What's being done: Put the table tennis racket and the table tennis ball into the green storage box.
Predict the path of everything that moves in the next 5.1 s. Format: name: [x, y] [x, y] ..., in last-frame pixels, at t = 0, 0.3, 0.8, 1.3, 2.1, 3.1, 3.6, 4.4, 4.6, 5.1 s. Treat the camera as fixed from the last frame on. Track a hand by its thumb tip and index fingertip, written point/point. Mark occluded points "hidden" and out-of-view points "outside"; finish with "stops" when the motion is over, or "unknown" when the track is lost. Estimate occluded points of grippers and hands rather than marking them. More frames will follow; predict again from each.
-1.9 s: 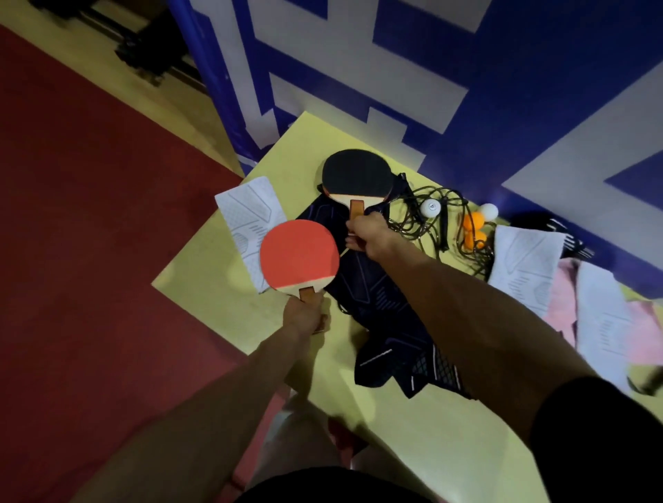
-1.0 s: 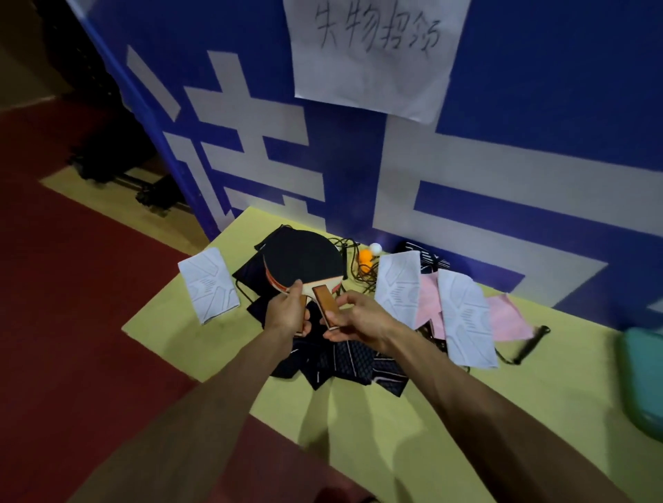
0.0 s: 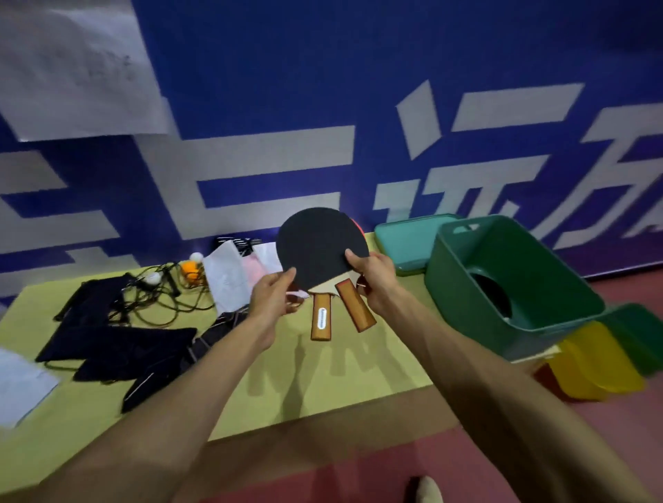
red-faced table tennis racket: [321, 285] [463, 238] [493, 274] [477, 298] hidden hidden hidden hidden hidden hidden
black-faced table tennis racket: [323, 252] [495, 201] [517, 249] [494, 282] hidden hidden hidden hidden hidden hidden
white table tennis ball with logo: [152, 278] [152, 278] [152, 278] [152, 278] [152, 278] [152, 278] [154, 279] [157, 280] [153, 274] [161, 266]
pair of orange table tennis balls: [191, 271] [191, 271] [191, 271] [191, 271] [191, 271] [191, 271] [191, 271] [184, 276] [182, 274] [205, 255]
left hand: [293, 269]/[297, 275] [441, 219]/[439, 226] [483, 248]/[471, 244] [464, 243]/[474, 238] [181, 292]/[192, 280] [119, 270]/[129, 260] [139, 259]/[146, 256] [157, 283]/[163, 276] [155, 275]/[161, 269] [186, 256]/[189, 250]
right hand: [343, 255]/[348, 255] [486, 209]/[483, 213] [495, 257]/[499, 265] [493, 280]/[491, 288] [243, 268]/[235, 260] [190, 246]/[184, 248] [177, 249]/[181, 245] [179, 281]/[189, 270] [174, 279]/[187, 269] [199, 245]/[211, 245]

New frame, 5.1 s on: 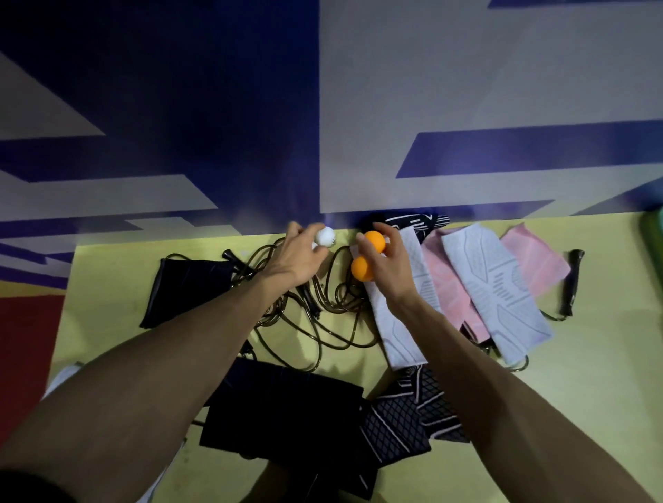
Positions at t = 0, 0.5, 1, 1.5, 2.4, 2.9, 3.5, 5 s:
white table tennis ball with logo: [293, 270] [317, 271] [346, 272] [615, 311] outside outside outside hidden
white table tennis ball: [325, 236] [338, 244] [351, 241] [611, 221] outside outside outside hidden
pair of orange table tennis balls: [368, 255] [367, 268] [415, 272] outside outside outside outside hidden
left hand: [324, 242]/[323, 222] [337, 252]/[336, 228] [359, 229]/[357, 248] outside/[654, 248] outside unknown
right hand: [357, 236]/[370, 226] [372, 247]/[365, 250] [438, 254]/[403, 254] outside outside unknown

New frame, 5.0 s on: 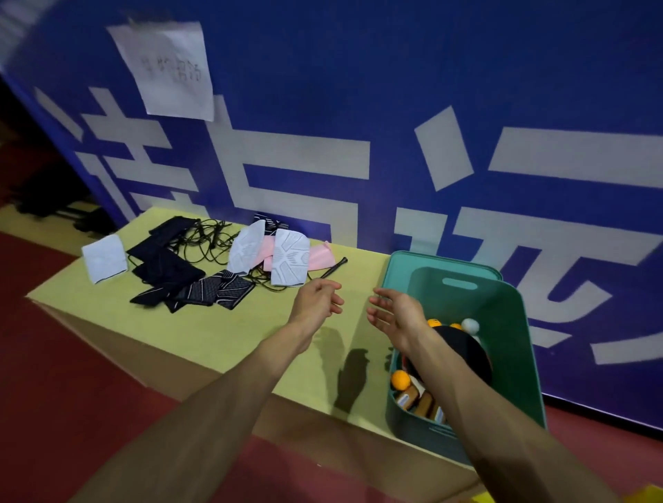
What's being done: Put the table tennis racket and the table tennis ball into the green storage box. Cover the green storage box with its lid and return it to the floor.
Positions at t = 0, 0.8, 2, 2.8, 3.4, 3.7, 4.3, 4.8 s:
green storage box: [466, 363] [466, 363] [472, 404] [478, 411] [476, 409] [475, 406] [448, 397] [448, 397]
teal green box lid: [435, 270] [435, 270] [438, 282] [435, 289] [426, 282] [423, 283] [410, 245] [453, 216]
left hand: [330, 288]/[341, 287] [328, 263]/[338, 264] [385, 278]/[380, 278] [382, 280]/[381, 278] [376, 269]/[376, 272] [373, 270]/[375, 271] [385, 222]/[385, 219] [405, 215]/[426, 196]
right hand: [381, 295]/[372, 292] [392, 253]/[388, 254] [419, 259]/[421, 272] [422, 262]/[421, 276] [421, 261]/[424, 276] [420, 260]/[424, 276] [433, 232]/[433, 237] [523, 182]/[501, 196]

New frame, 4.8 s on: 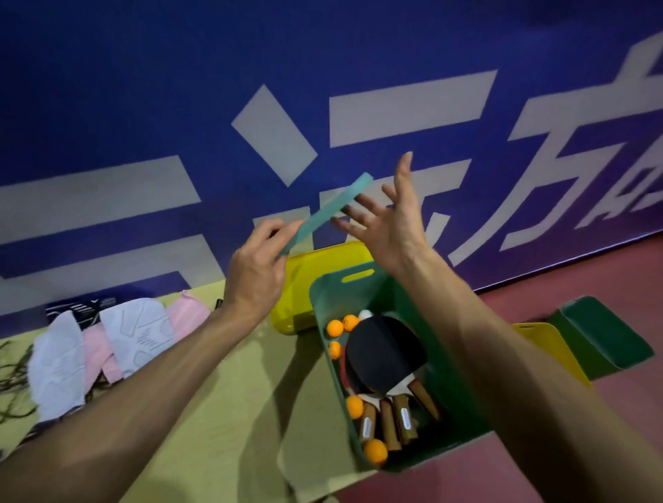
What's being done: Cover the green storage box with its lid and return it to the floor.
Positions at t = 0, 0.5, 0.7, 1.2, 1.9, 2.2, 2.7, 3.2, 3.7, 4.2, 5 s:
teal green box lid: [326, 214] [423, 290] [419, 326] [429, 351] [416, 356] [408, 353] [393, 355] [394, 357] [394, 357] [394, 358] [397, 351]
left hand: [282, 246]/[298, 214] [437, 351]/[381, 285] [379, 338]/[340, 329] [371, 376]/[347, 345] [349, 378]/[335, 357] [348, 369]/[330, 362] [322, 293]/[305, 288] [324, 270]/[328, 280] [322, 269]/[324, 279] [319, 270]/[318, 273] [335, 324]/[314, 337]
right hand: [397, 163]/[372, 180] [463, 292]/[450, 270] [475, 328]/[461, 304] [489, 376]/[491, 337] [469, 384]/[472, 350] [461, 351]/[461, 333] [410, 279]/[416, 276] [397, 251]/[392, 270] [395, 249]/[387, 267] [393, 250]/[390, 268] [431, 303]/[433, 312]

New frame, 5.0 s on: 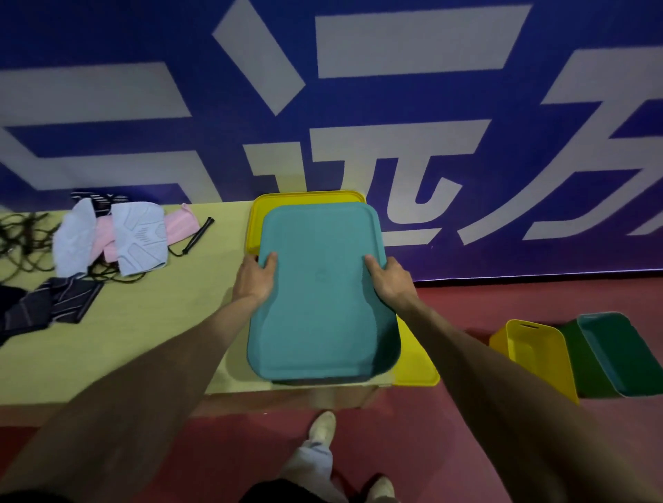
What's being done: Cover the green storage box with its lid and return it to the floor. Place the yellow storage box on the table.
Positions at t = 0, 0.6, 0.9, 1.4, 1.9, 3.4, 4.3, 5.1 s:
green storage box: [323, 381] [333, 372] [345, 361] [448, 363] hidden hidden hidden [454, 383]
teal green box lid: [322, 288] [328, 283] [344, 274] [475, 273] [641, 291] [473, 343] [475, 374] [475, 374]
open yellow storage box: [537, 355] [537, 355] [537, 355] [537, 355] [537, 355] [537, 355] [537, 362] [568, 338]
left hand: [274, 251]/[259, 260] [278, 281]/[280, 295] [290, 268]/[291, 287] [407, 268]/[387, 281] [552, 300]/[538, 300] [454, 357]/[441, 354] [471, 361]/[473, 359] [577, 330]/[558, 331]
right hand: [369, 253]/[378, 267] [367, 263]/[368, 285] [384, 253]/[382, 275] [476, 259]/[468, 277] [612, 297]/[602, 308] [484, 349]/[487, 353] [508, 367]/[505, 369] [605, 364]/[596, 356]

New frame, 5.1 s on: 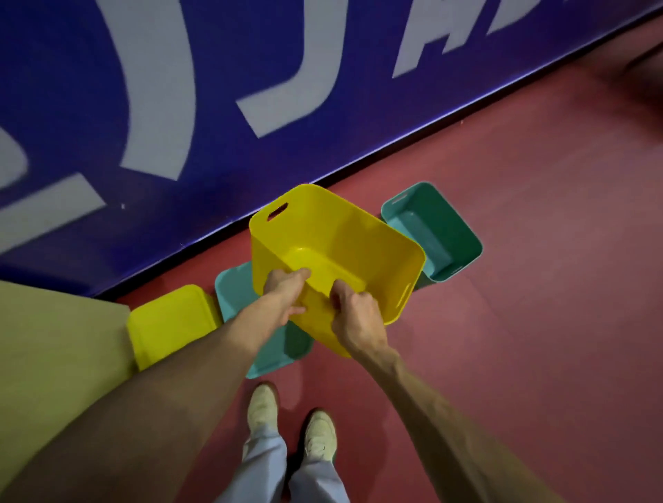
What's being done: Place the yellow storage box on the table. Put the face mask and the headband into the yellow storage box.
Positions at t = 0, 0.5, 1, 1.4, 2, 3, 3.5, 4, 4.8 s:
open yellow storage box: [334, 264] [223, 252] outside outside outside outside stops
left hand: [311, 266]/[298, 273] outside/[13, 260] unknown
right hand: [342, 312]/[332, 302] [176, 181]/[208, 68] unknown

